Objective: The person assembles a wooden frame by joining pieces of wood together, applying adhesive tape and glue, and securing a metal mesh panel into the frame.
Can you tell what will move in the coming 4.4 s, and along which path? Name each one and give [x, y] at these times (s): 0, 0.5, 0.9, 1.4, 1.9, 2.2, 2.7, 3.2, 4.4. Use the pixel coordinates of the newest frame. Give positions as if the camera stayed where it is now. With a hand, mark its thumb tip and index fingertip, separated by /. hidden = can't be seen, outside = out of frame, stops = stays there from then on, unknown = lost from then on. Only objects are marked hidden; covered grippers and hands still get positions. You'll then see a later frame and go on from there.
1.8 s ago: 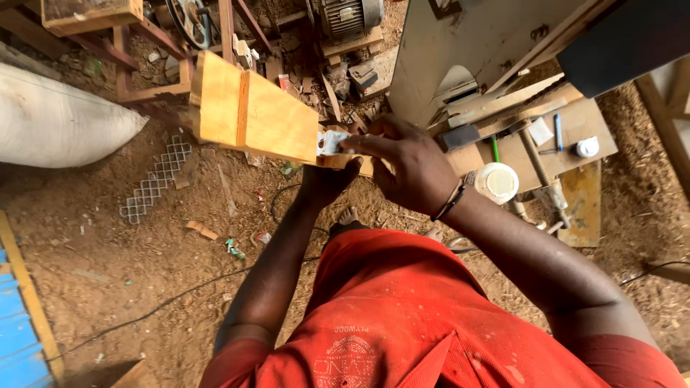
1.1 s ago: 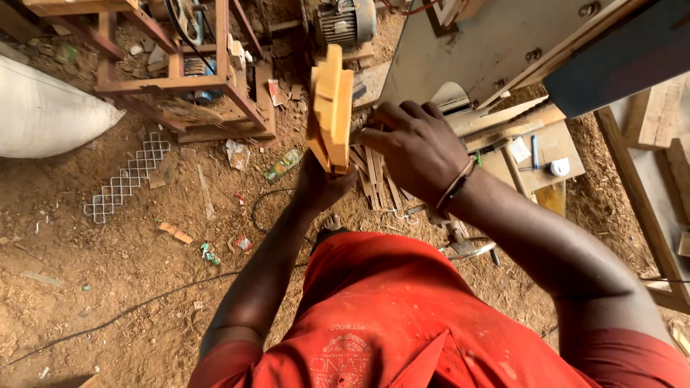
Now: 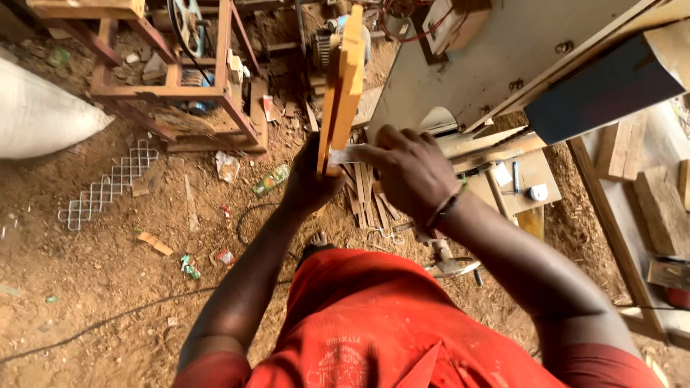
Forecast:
notched wooden plank: [340, 113] [287, 179] [261, 231] [228, 189] [324, 165] [380, 133] [430, 111] [469, 79] [484, 79]
flat wooden glue spreader: [350, 156] [382, 150] [349, 195] [356, 245] [408, 287] [415, 285] [437, 232] [410, 196] [426, 179]
left hand: [337, 170]/[334, 140] [294, 193]/[282, 149] [272, 228]/[277, 214] [302, 226]/[303, 221] [413, 202]/[428, 167] [396, 180]/[401, 138] [411, 109]/[437, 63] [448, 101]/[475, 42] [458, 107]/[488, 48]
right hand: [378, 158]/[352, 150] [384, 165]/[374, 154] [351, 205]/[351, 197] [339, 273]/[357, 233] [368, 292]/[412, 273] [375, 279]/[421, 267] [423, 244]/[437, 238] [403, 211]/[411, 192] [427, 189]/[421, 178]

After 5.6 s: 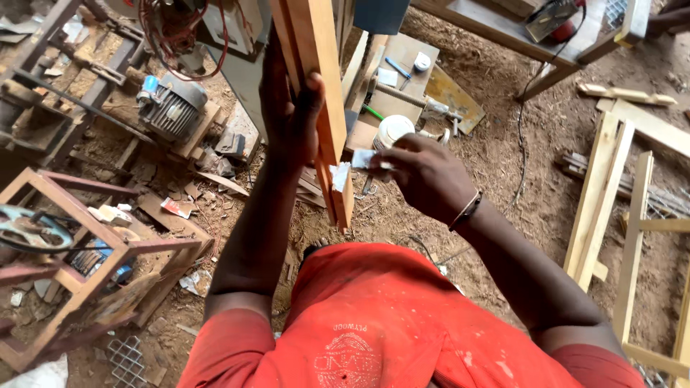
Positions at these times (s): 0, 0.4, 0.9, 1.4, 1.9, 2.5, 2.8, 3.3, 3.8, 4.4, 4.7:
notched wooden plank: [318, 70] [304, 69] [291, 59] [270, 96] [214, 99] [177, 104] [181, 116] [212, 166] [342, 250] [310, 253] [308, 232]
flat wooden glue spreader: [377, 163] [363, 151] [362, 160] [353, 169] [323, 142] [307, 157] [303, 168] [386, 170] [458, 175] [399, 124] [397, 128]
left hand: [316, 79]/[285, 22] [252, 11]/outside [234, 21]/outside [210, 73]/outside [276, 149]/[162, 118] [241, 161]/[147, 102] [232, 163]/[167, 115] [248, 170]/[197, 137] [350, 239]/[344, 219] [324, 234]/[319, 220] [325, 217]/[321, 209]
right hand: [382, 169]/[370, 164] [386, 157]/[368, 148] [381, 158]/[361, 165] [382, 185]/[358, 159] [329, 173]/[312, 143] [325, 187]/[306, 157] [325, 191]/[307, 170] [405, 185]/[391, 171] [468, 188]/[466, 172] [410, 122]/[408, 120] [405, 121]/[400, 123]

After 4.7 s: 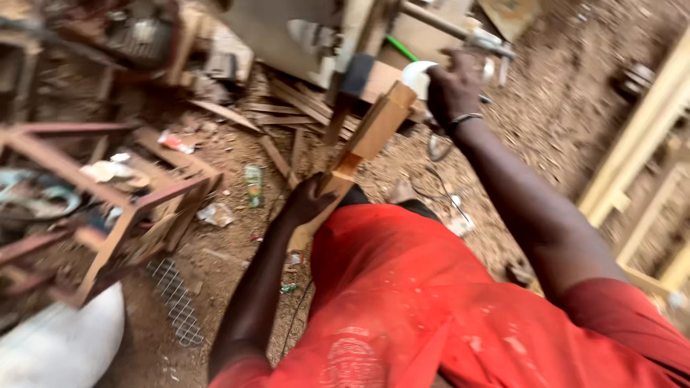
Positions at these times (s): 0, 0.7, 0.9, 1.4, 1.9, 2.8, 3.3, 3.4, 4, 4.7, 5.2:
notched wooden plank: [321, 207] [305, 184] [309, 182] [313, 180] [318, 185] [324, 193] [333, 208] [333, 211] [339, 214] [343, 202] [344, 198]
flat wooden glue spreader: [429, 82] [423, 89] [423, 94] [453, 85] [457, 99] [452, 116] [428, 150] [415, 152] [400, 160] [403, 153] [405, 150]
left hand: [339, 193]/[334, 178] [321, 171]/[321, 159] [325, 170]/[325, 156] [329, 165]/[329, 153] [336, 169]/[334, 157] [344, 167]/[341, 152] [355, 178]/[353, 159] [358, 179]/[359, 161] [368, 182]/[350, 155] [369, 171]/[358, 150] [367, 169]/[357, 146]
right hand: [441, 74]/[433, 76] [428, 92]/[424, 92] [429, 96]/[426, 98] [468, 88]/[461, 89] [477, 107]/[473, 105] [476, 120]/[475, 117] [452, 155]/[453, 146] [439, 163]/[443, 157] [405, 182]/[395, 162] [423, 170]/[397, 155] [423, 165]/[398, 153]

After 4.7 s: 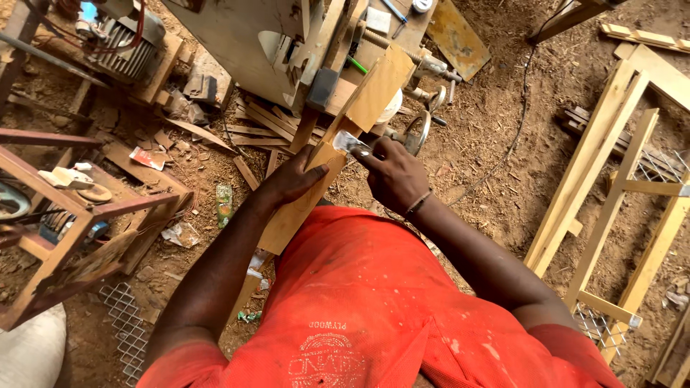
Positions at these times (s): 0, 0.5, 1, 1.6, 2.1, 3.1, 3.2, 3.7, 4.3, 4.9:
notched wooden plank: [303, 198] [303, 194] [305, 196] [303, 200] [300, 181] [299, 159] [298, 157] [307, 156] [311, 155] [304, 186]
flat wooden glue spreader: [358, 148] [358, 143] [366, 146] [363, 148] [355, 143] [359, 153] [362, 155] [348, 146] [362, 150] [384, 175]
left hand: [327, 166]/[319, 150] [325, 165]/[318, 145] [327, 169]/[321, 148] [324, 174]/[312, 149] [317, 164]/[300, 134] [325, 156]/[308, 122] [324, 156]/[308, 120] [329, 158]/[316, 121] [334, 159]/[325, 123] [333, 182]/[317, 153]
right hand: [377, 164]/[352, 149] [375, 158]/[352, 146] [380, 159]/[361, 141] [378, 165]/[355, 146] [370, 162]/[348, 141] [366, 170]/[347, 141] [374, 170]/[351, 150] [377, 166]/[351, 148] [380, 165]/[363, 142] [413, 197]/[398, 175]

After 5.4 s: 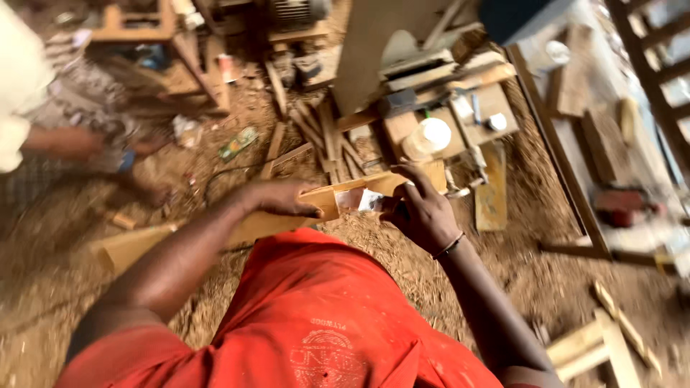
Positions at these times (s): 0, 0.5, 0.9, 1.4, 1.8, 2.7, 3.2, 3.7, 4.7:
notched wooden plank: [275, 219] [187, 208] [247, 124] [310, 80] [281, 44] [321, 17] outside outside outside
flat wooden glue spreader: [379, 203] [345, 221] [388, 209] [421, 205] [397, 184] [383, 155] [331, 102] [348, 83] [316, 84]
left hand: [320, 218]/[318, 188] [271, 235]/[267, 206] [330, 164]/[341, 146] [309, 165]/[304, 142] [325, 167]/[334, 132] [287, 104]/[316, 99] [285, 64]/[311, 40] [287, 28]/[336, 37] [287, 20]/[332, 3]
right hand: [383, 212]/[396, 191] [334, 229]/[345, 195] [358, 221]/[379, 206] [380, 218]/[398, 188] [353, 201]/[370, 166] [381, 168]/[393, 130] [334, 125]/[328, 96] [353, 99]/[346, 80] [327, 102]/[317, 81]

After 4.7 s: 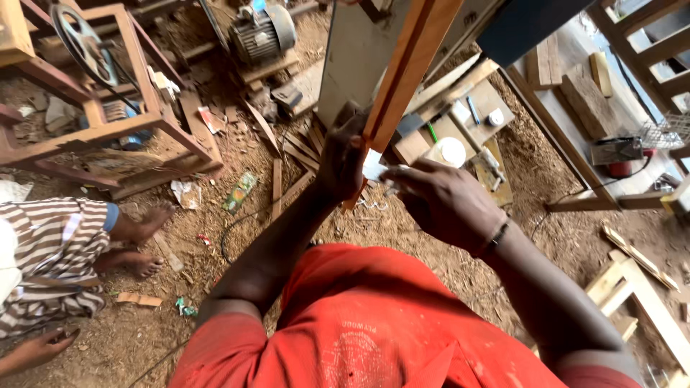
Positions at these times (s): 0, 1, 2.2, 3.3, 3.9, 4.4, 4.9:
notched wooden plank: [406, 70] [384, 82] [392, 79] [467, 186] [499, 211] [521, 261] [530, 323]
flat wooden glue spreader: [383, 175] [436, 211] [456, 161] [450, 160] stops
left hand: [357, 134]/[380, 95] [344, 143]/[363, 116] [372, 175]/[365, 156] [360, 168]/[366, 161] [365, 213]/[368, 209] [437, 246]/[444, 248] [492, 279]/[498, 283]
right hand: [399, 190]/[381, 170] [447, 199]/[437, 182] [456, 133]/[465, 123] [462, 189]/[487, 151] [469, 223]/[497, 186] [499, 278]/[535, 236] [500, 320]/[553, 309]

